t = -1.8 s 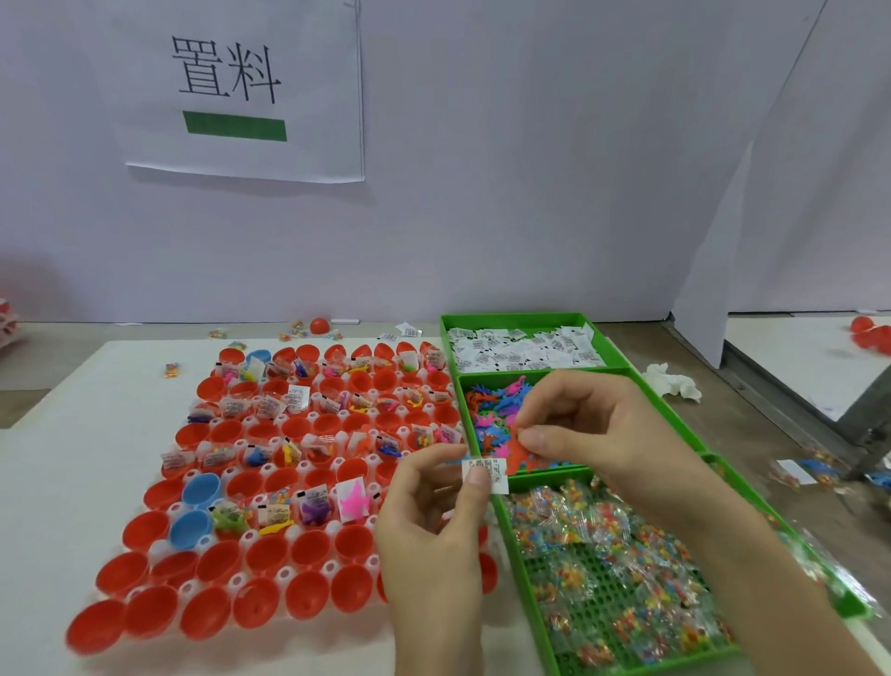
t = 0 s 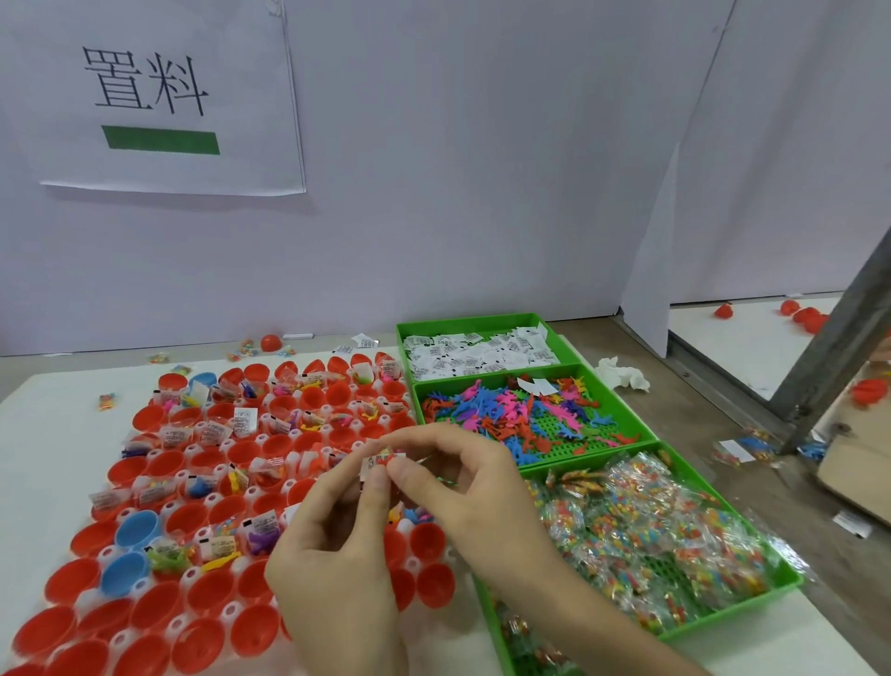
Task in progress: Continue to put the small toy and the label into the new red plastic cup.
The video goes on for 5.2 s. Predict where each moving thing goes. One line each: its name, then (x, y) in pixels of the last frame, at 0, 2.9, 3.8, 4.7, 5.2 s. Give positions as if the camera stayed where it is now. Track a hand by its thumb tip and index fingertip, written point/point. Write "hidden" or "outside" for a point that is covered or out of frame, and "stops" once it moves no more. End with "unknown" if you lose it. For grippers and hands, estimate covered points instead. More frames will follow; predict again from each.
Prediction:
white printed label with small packet: (373, 467) (121, 574) stops
left hand: (384, 464)/(373, 435) outside (570, 582)/(603, 554) (542, 559)/(577, 537) (533, 556)/(586, 551)
right hand: (391, 460)/(380, 440) (467, 396)/(463, 396) (518, 383)/(500, 395) (530, 347)/(520, 350) (537, 354)/(519, 353)

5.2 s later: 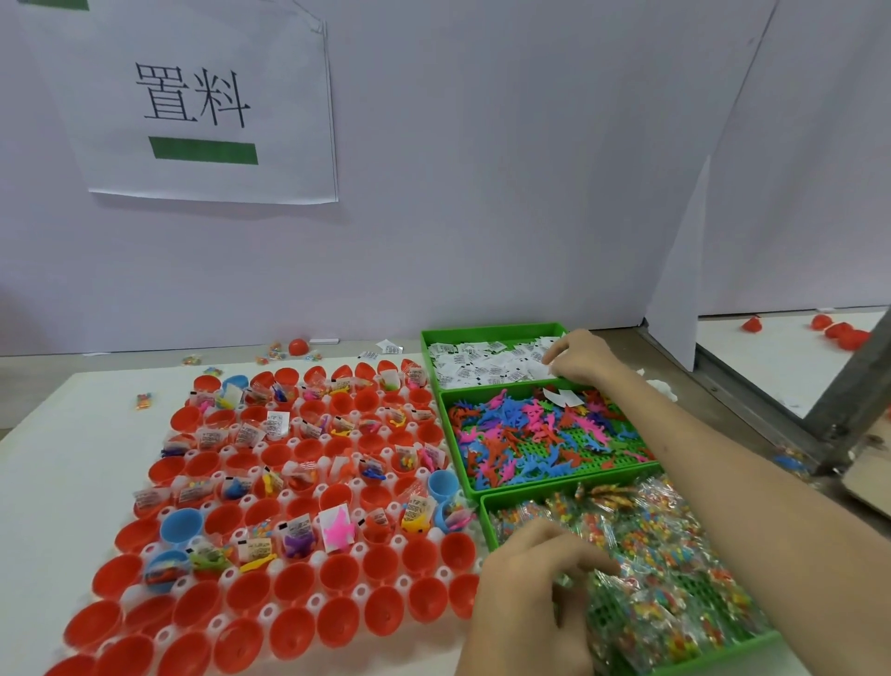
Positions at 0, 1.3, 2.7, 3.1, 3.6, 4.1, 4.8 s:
white label with small packet: hidden (481, 498) (483, 507) (479, 501) (456, 496) (467, 482) (484, 486)
small orange plastic toy: hidden hidden hidden (513, 423) (464, 489) (470, 476) (485, 483)
left hand: (567, 571)/(622, 569) (499, 494)/(503, 482) (482, 495)/(491, 477) (474, 494)/(478, 481) (464, 485)/(465, 476) (458, 482)/(462, 453) (477, 492)/(465, 459)
right hand: (563, 365)/(544, 363) (477, 461)/(463, 431) (492, 460)/(500, 453) (507, 426)/(512, 424) (467, 481)/(460, 456) (470, 468)/(475, 467) (480, 479)/(490, 483)

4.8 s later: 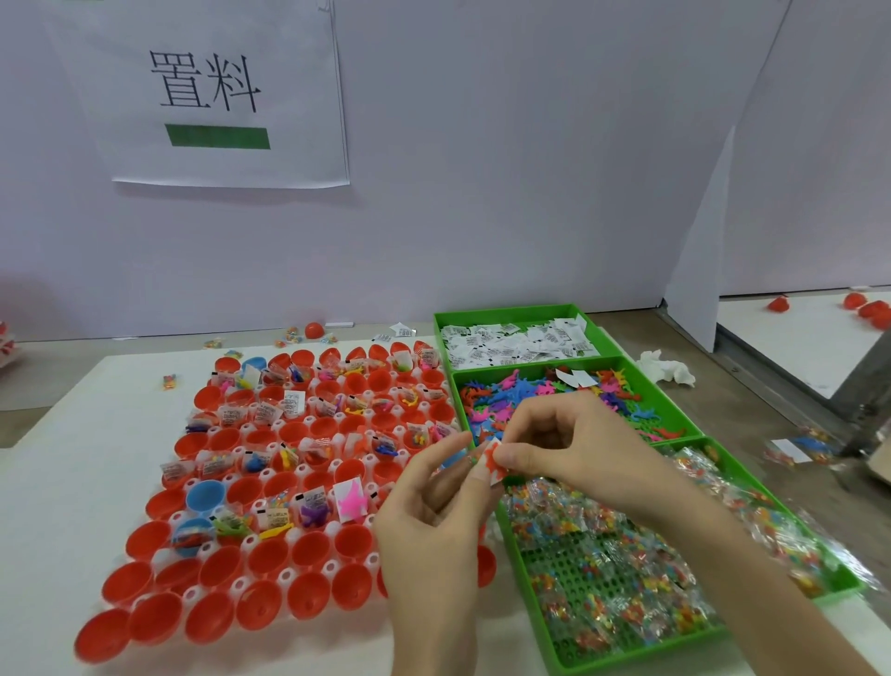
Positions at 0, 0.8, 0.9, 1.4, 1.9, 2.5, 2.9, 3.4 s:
white label with small packet: (491, 460) (459, 458) (452, 457) (475, 442) hidden hidden hidden hidden
small orange plastic toy: (493, 457) (463, 451) (458, 452) (474, 444) hidden hidden hidden hidden
left hand: (485, 466)/(472, 433) (456, 466)/(457, 427) (452, 466)/(445, 423) (466, 454)/(470, 434) unknown
right hand: (488, 453)/(497, 457) (463, 453)/(460, 447) (461, 457)/(459, 452) (475, 454)/(466, 432) unknown

